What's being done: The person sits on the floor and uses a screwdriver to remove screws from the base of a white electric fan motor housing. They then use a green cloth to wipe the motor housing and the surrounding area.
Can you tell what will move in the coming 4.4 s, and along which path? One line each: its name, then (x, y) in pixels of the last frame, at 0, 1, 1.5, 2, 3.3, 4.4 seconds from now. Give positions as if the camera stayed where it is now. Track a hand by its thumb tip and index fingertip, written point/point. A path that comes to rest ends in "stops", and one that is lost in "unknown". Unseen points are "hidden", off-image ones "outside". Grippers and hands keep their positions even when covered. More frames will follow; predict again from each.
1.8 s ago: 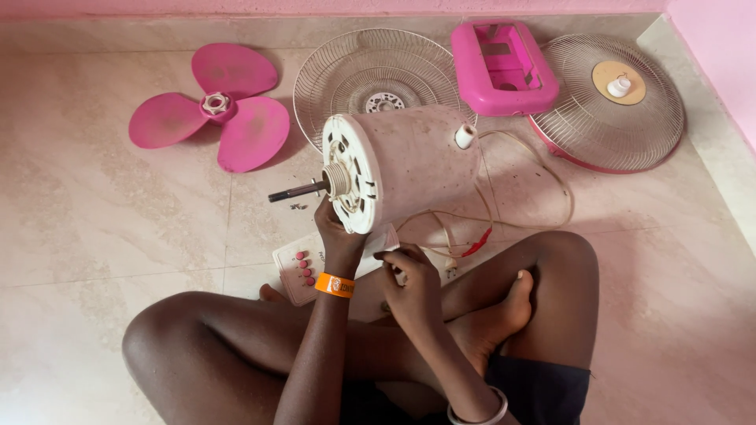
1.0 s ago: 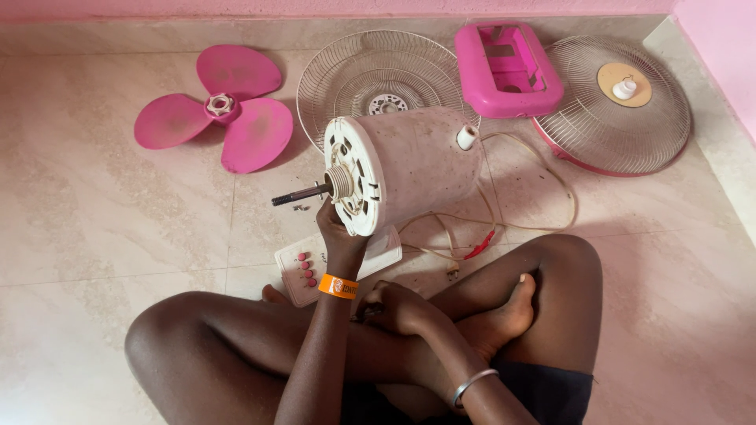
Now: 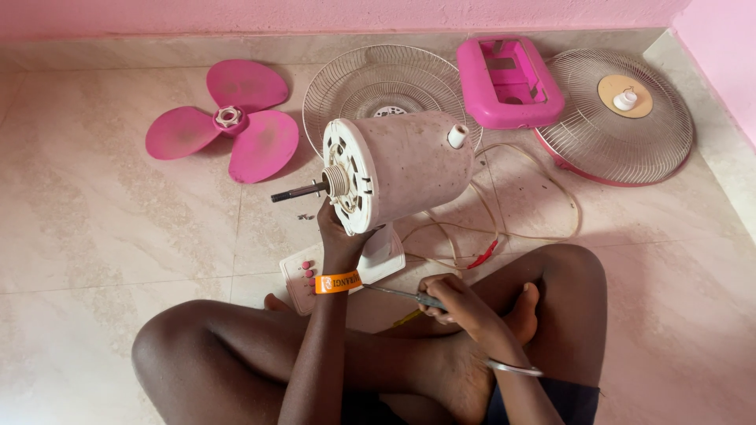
white fan motor housing on stand: (393, 171) (379, 154) (377, 148) (377, 150) stops
screwdriver with dark handle: (411, 296) (414, 260) (403, 254) (404, 253) (386, 239) (399, 249)
left hand: (384, 218)/(360, 186) (370, 202)/(354, 181) (365, 199)/(351, 181) (370, 203)/(353, 180) stops
right hand: (425, 287)/(427, 305) (417, 282)/(425, 264) (403, 271)/(411, 252) (405, 272)/(413, 253) (390, 271)/(400, 248) (412, 249)/(394, 253)

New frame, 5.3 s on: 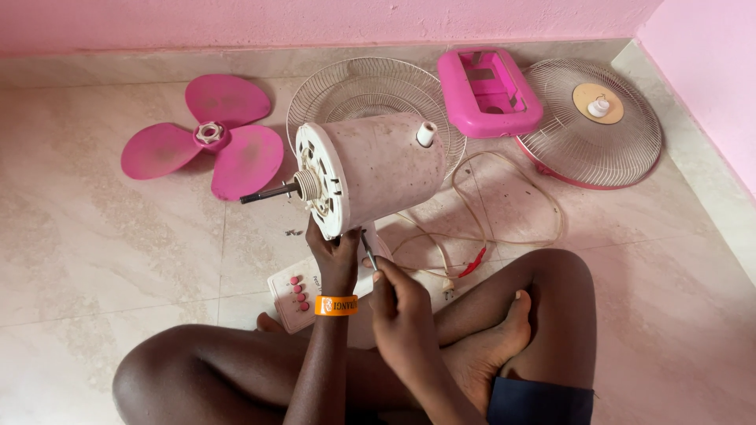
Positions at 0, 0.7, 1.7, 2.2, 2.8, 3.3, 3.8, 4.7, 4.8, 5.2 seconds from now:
screwdriver with dark handle: (376, 266) (378, 268) (381, 286) (377, 269) (383, 267) (388, 281) (386, 278) (376, 270) (378, 272) (387, 277)
right hand: (376, 276)/(375, 258) (377, 277)/(378, 263) (386, 277)/(385, 285) (373, 278)/(377, 264) (386, 269)/(371, 270) (392, 273)/(391, 276) (387, 280)/(384, 267) (373, 281)/(376, 242) (376, 277)/(372, 254) (398, 277)/(384, 263)

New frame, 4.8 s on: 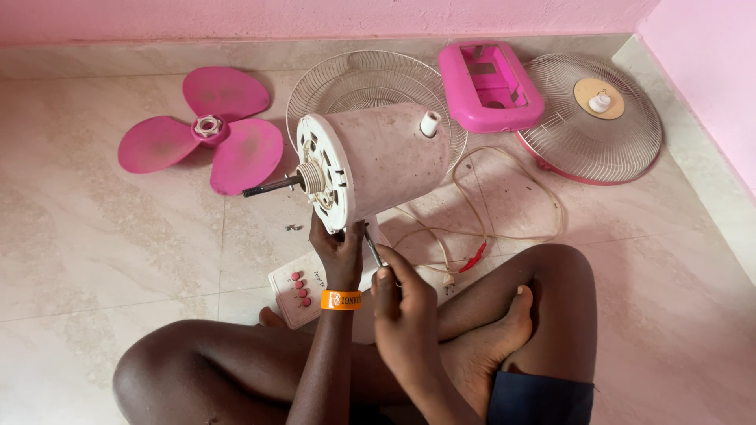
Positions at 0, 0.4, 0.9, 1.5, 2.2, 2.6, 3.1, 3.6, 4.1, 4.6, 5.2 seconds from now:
white fan motor housing on stand: (371, 165) (378, 167) (379, 168) (378, 169) (384, 173) (384, 170) (384, 169) (384, 171) (382, 171) (384, 171) (386, 177)
screwdriver with dark handle: (380, 266) (389, 271) (381, 255) (387, 261) (392, 282) (390, 259) (389, 261) (392, 271) (398, 268) (388, 256) (391, 272)
left hand: (357, 218)/(343, 200) (361, 217)/(345, 201) (362, 218)/(348, 202) (358, 220)/(349, 204) (368, 226)/(353, 203) (364, 225)/(352, 201) (366, 225)/(354, 204) (367, 224)/(355, 205) (364, 226)/(351, 202) (373, 230)/(359, 199) (372, 232)/(354, 196)
right hand: (378, 271)/(375, 248) (401, 272)/(386, 257) (385, 289)/(386, 243) (396, 258)/(368, 254) (400, 278)/(391, 264) (397, 271)/(392, 251) (390, 270)/(395, 279) (403, 271)/(391, 277) (395, 273)/(402, 264) (392, 276)/(393, 252) (399, 272)/(379, 264)

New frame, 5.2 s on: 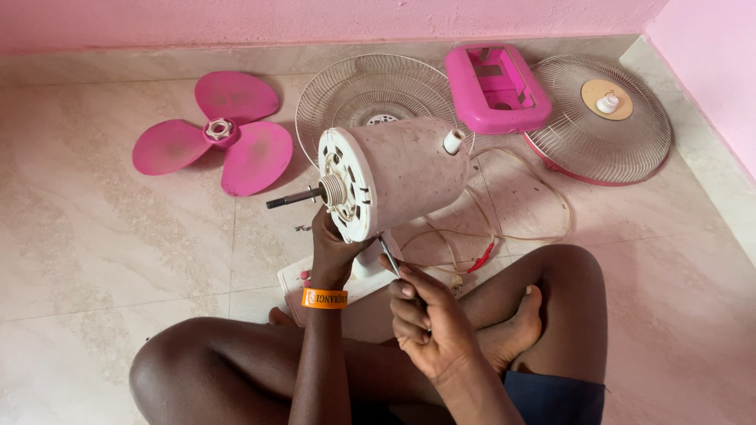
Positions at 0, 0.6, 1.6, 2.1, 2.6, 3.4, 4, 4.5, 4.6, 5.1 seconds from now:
white fan motor housing on stand: (392, 178) (388, 178) (388, 182) (387, 178) (387, 182) (388, 190) stops
screwdriver with dark handle: (398, 272) (391, 265) (407, 278) (398, 281) (390, 270) (400, 279) (391, 273) (393, 274) (394, 275) (391, 291)
left hand: (379, 233)/(361, 197) (371, 234)/(355, 196) (381, 249)/(370, 212) (383, 235)/(367, 199) (383, 240)/(355, 209) (374, 242)/(356, 208) (376, 248)/(361, 209) (376, 244)/(364, 216) (375, 244)/(362, 213) (369, 246)/(357, 211)
right hand: (405, 271)/(385, 264) (393, 283)/(395, 258) (417, 267)/(394, 271) (390, 294)/(391, 250) (391, 288)/(390, 250) (407, 277)/(384, 262) (389, 279)/(389, 267) (390, 276)/(373, 273) (393, 276)/(373, 271) (384, 270)/(379, 296)

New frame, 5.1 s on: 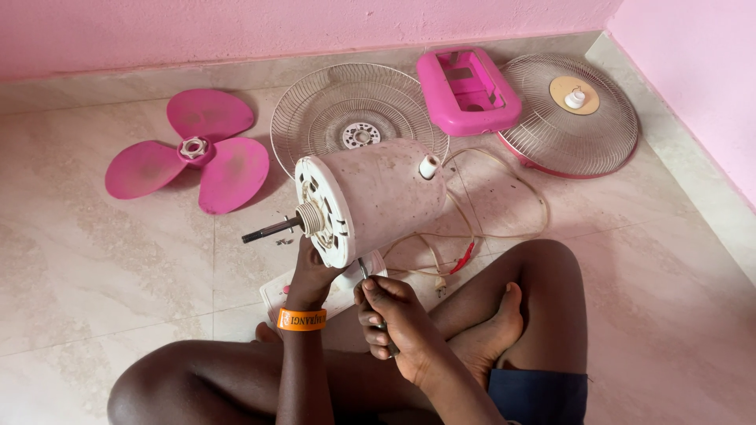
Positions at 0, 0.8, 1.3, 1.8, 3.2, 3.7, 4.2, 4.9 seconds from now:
white fan motor housing on stand: (370, 202) (368, 202) (365, 203) (365, 202) (362, 206) (359, 211) (357, 214) (344, 220)
screwdriver with dark handle: (374, 300) (375, 301) (376, 305) (377, 304) (389, 307) (389, 309) (388, 311) (397, 306)
left hand: (353, 255)/(340, 221) (352, 257)/(335, 219) (349, 257)/(333, 219) (347, 256)/(331, 217) (348, 244)/(336, 217) (355, 246)/(335, 207) (351, 248)/(331, 211) (341, 253)/(320, 218)
right hand: (366, 280)/(363, 306) (366, 276)/(365, 303) (365, 277)/(360, 305) (365, 279)/(360, 303) (402, 308)/(399, 307) (399, 308)/(399, 310) (400, 309)/(399, 307) (397, 289)/(402, 254)

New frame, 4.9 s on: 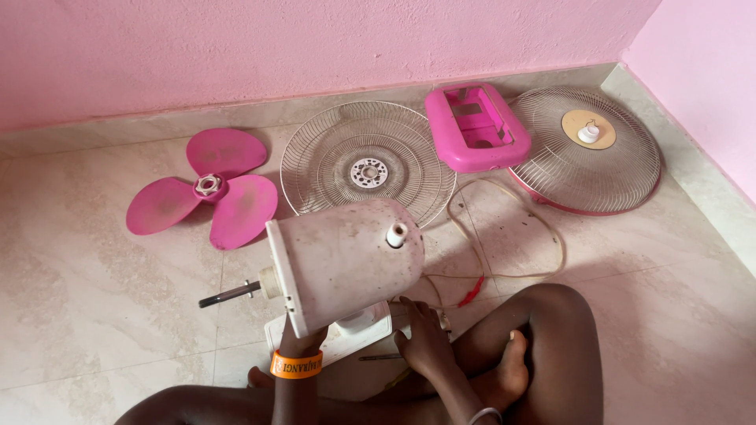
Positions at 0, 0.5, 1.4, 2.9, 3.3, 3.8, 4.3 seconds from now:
white fan motor housing on stand: (344, 264) (317, 261) (335, 212) (339, 197) stops
screwdriver with dark handle: (396, 357) (396, 357) (399, 348) (369, 302) (372, 294) (363, 298) (355, 279)
beige power cord with red tape: (486, 263) (487, 246) (475, 263) stops
left hand: (339, 299)/(319, 262) (324, 290)/(303, 254) (329, 262)/(320, 236) (329, 251)/(318, 231) (329, 250)/(319, 230) stops
right hand: (399, 336)/(405, 298) (408, 304)/(417, 265) (409, 355)/(407, 345) (361, 312)/(361, 282) (365, 303)/(361, 291) (357, 304)/(360, 281) (388, 319)/(370, 278)

